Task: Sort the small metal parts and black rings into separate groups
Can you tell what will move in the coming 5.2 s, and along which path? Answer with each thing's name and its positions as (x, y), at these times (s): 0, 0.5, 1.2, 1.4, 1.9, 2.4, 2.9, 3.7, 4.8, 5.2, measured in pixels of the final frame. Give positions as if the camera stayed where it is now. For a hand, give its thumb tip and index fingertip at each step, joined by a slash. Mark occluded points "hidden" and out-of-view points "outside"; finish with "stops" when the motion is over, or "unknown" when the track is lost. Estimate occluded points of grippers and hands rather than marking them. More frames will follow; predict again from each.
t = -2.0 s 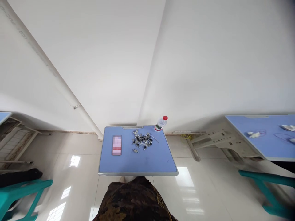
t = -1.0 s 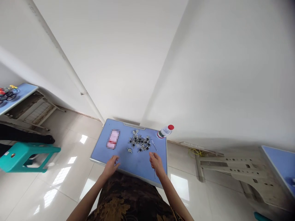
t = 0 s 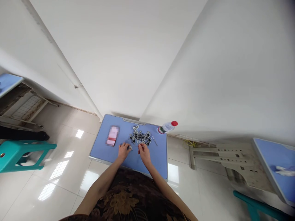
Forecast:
thin red-handled screwdriver: (139, 149) (135, 147) (133, 147) (132, 146) (133, 146) (132, 147) (131, 145) (131, 143) (132, 146) (133, 146)
right hand: (138, 143)/(139, 146) (135, 146)/(134, 147) (133, 147)/(131, 147) (132, 146)/(130, 148) (134, 146)/(132, 146) (132, 147)/(132, 149) (132, 146)/(131, 144) (131, 144)/(131, 142) (132, 146)/(131, 144) (135, 147)/(132, 145)

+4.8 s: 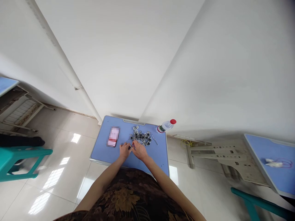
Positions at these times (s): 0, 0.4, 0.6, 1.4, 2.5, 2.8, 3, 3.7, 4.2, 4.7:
right hand: (133, 146)/(132, 145) (135, 147)/(133, 145) (135, 147)/(133, 147) (139, 149)/(138, 148) (138, 149)/(136, 148) (135, 147)/(134, 147) (137, 147)/(136, 145) (137, 146)/(136, 145) (137, 148)/(136, 147) (140, 149)/(137, 149)

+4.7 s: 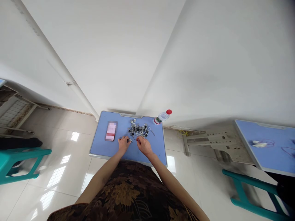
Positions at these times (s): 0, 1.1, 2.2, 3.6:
right hand: (139, 141)/(136, 141) (134, 142)/(132, 142) (137, 139)/(135, 141) (132, 145)/(132, 146)

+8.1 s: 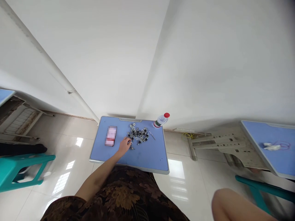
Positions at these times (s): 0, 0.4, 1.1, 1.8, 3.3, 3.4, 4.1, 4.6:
thin red-handled screwdriver: hidden (173, 153) (149, 158) (143, 162) (143, 162) (142, 161) (132, 144) (135, 143)
small metal part with black ring: hidden hidden hidden hidden (126, 131) (125, 135) (128, 134) (132, 136)
left hand: (130, 143)/(132, 142) (131, 149)/(131, 150) (132, 141)/(134, 141) (129, 146)/(130, 140) (126, 130)/(125, 130) (126, 133)/(123, 135) (127, 135)/(128, 132) (129, 138)/(130, 132)

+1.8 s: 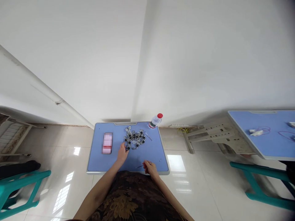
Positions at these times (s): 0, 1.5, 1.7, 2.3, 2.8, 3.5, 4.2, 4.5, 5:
thin red-handled screwdriver: (142, 166) (142, 166) (141, 165) (128, 151) (130, 151) (131, 152) (131, 165) (134, 160) (139, 152)
small metal part with black ring: hidden (122, 135) (121, 141) (123, 141) (127, 143) (128, 145) (128, 159) (125, 155) (127, 152)
left hand: (126, 151)/(127, 144) (122, 135)/(121, 135) (122, 139)/(120, 140) (122, 141)/(122, 139) (124, 146)/(124, 139) (124, 150)/(126, 143) (129, 160)/(132, 157) (125, 156)/(127, 154) (127, 153)/(128, 150)
right hand: (142, 159)/(144, 164) (144, 159)/(145, 164) (141, 158)/(143, 163) (128, 141)/(128, 144) (130, 143)/(129, 145) (131, 144)/(130, 147) (130, 158)/(132, 163) (132, 153)/(136, 157) (138, 146)/(139, 151)

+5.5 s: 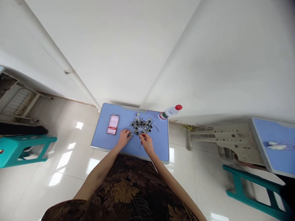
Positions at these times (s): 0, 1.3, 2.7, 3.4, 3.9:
thin red-handled screwdriver: (140, 138) (134, 136) (132, 140) (135, 135) (142, 134)
right hand: (140, 135)/(140, 135) (135, 137)/(134, 137) (130, 141)/(130, 142) (135, 138)/(133, 136) (142, 133)/(141, 133)

